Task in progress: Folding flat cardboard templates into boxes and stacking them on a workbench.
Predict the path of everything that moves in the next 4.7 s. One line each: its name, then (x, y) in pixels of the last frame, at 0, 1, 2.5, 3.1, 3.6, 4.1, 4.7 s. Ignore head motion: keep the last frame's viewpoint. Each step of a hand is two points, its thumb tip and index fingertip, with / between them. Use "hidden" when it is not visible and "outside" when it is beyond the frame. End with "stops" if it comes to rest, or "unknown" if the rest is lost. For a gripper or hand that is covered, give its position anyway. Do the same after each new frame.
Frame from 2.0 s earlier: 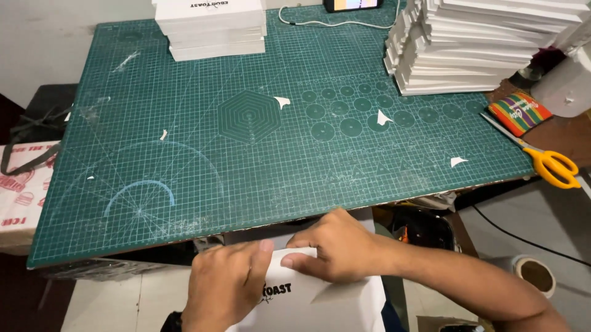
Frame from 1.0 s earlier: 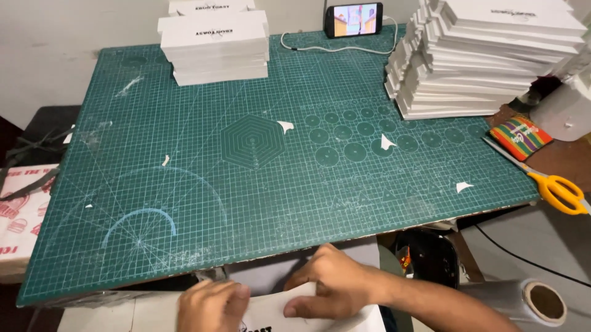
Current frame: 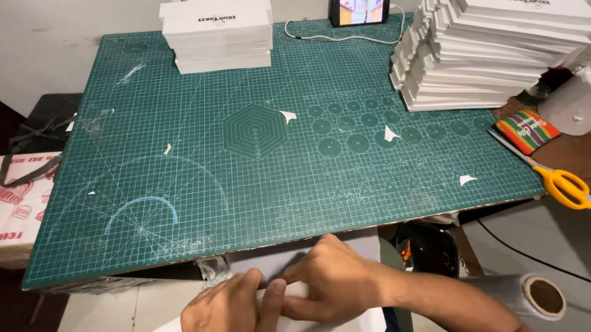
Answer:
stack of white cardboard box templates: (295, 315) (295, 317) outside outside outside stops
left hand: (279, 279)/(258, 294) (273, 284)/(257, 277) (232, 326)/(239, 309) (224, 322)/(237, 310) stops
right hand: (281, 298)/(312, 298) (279, 304)/(275, 291) (317, 318)/(289, 285) (309, 295)/(305, 286) (312, 318)/(311, 283) (310, 293)/(295, 269) (310, 313)/(310, 286)

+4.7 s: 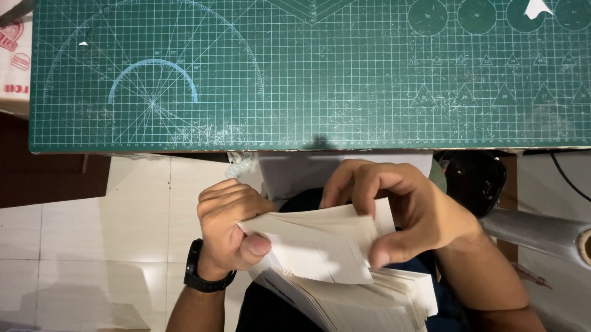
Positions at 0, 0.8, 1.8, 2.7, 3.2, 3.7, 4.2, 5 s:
stack of white cardboard box templates: (328, 269) (330, 268) (333, 267) (339, 267) (340, 265) (343, 263) (344, 262) (348, 261)
left hand: (263, 244)/(271, 218) (266, 245)/(272, 217) (274, 242)/(275, 214) (281, 241)/(285, 214) (282, 240)/(283, 214) (286, 245)/(302, 193) (285, 243)/(301, 195) (291, 245)/(307, 192)
right hand: (374, 259)/(374, 221) (373, 269)/(375, 224) (373, 267)/(376, 217) (381, 246)/(373, 230) (377, 261)/(378, 224) (380, 269)/(381, 219) (377, 259)/(381, 219) (394, 278)/(382, 218)

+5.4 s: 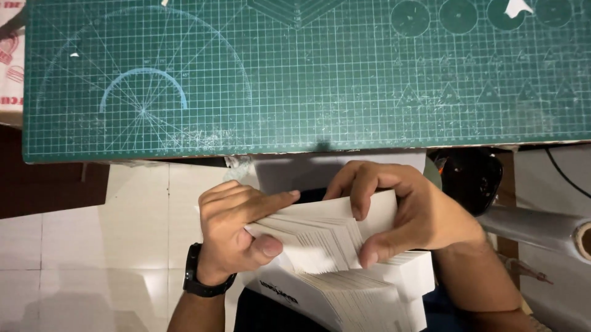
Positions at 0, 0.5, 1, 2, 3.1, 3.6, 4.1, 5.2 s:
stack of white cardboard box templates: (331, 264) (332, 263) (332, 263) (333, 262) (336, 268) (286, 239) (259, 224) (321, 214)
thin bunch of white printed box templates: hidden hidden hidden hidden hidden (303, 235) (227, 23) (225, 16)
left hand: (275, 247)/(294, 196) (273, 249)/(293, 198) (277, 249)/(295, 195) (280, 247)/(296, 193) (272, 265)/(306, 211) unknown
right hand: (364, 260)/(367, 219) (366, 250)/(363, 217) (364, 265)/(356, 218) (362, 251)/(358, 216) (351, 243)/(351, 224) (345, 220)/(354, 207) outside outside

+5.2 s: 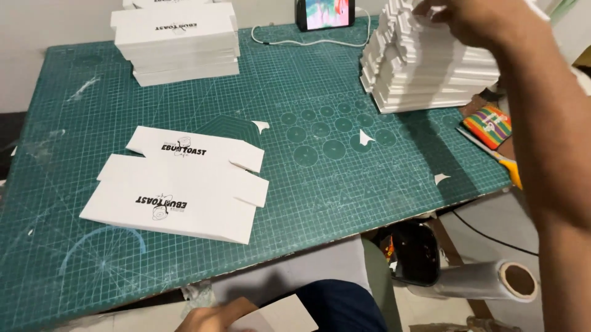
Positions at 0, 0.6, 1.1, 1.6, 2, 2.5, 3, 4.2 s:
stack of white cardboard box templates: (275, 318) (256, 290) (240, 267) (299, 239) (301, 246) (390, 188) (397, 173) (408, 170)
a few white printed box templates: (462, 11) (451, 10) (386, 112) (304, 243) (301, 251) hidden hidden hidden
right hand: (467, 30)/(418, 16) (462, 96)/(445, 88) (431, 224)/(406, 219) (401, 299)/(358, 321) (397, 311)/(357, 323) (467, 207)/(520, 167) (445, 184)/(482, 160) (452, 167)/(498, 132)

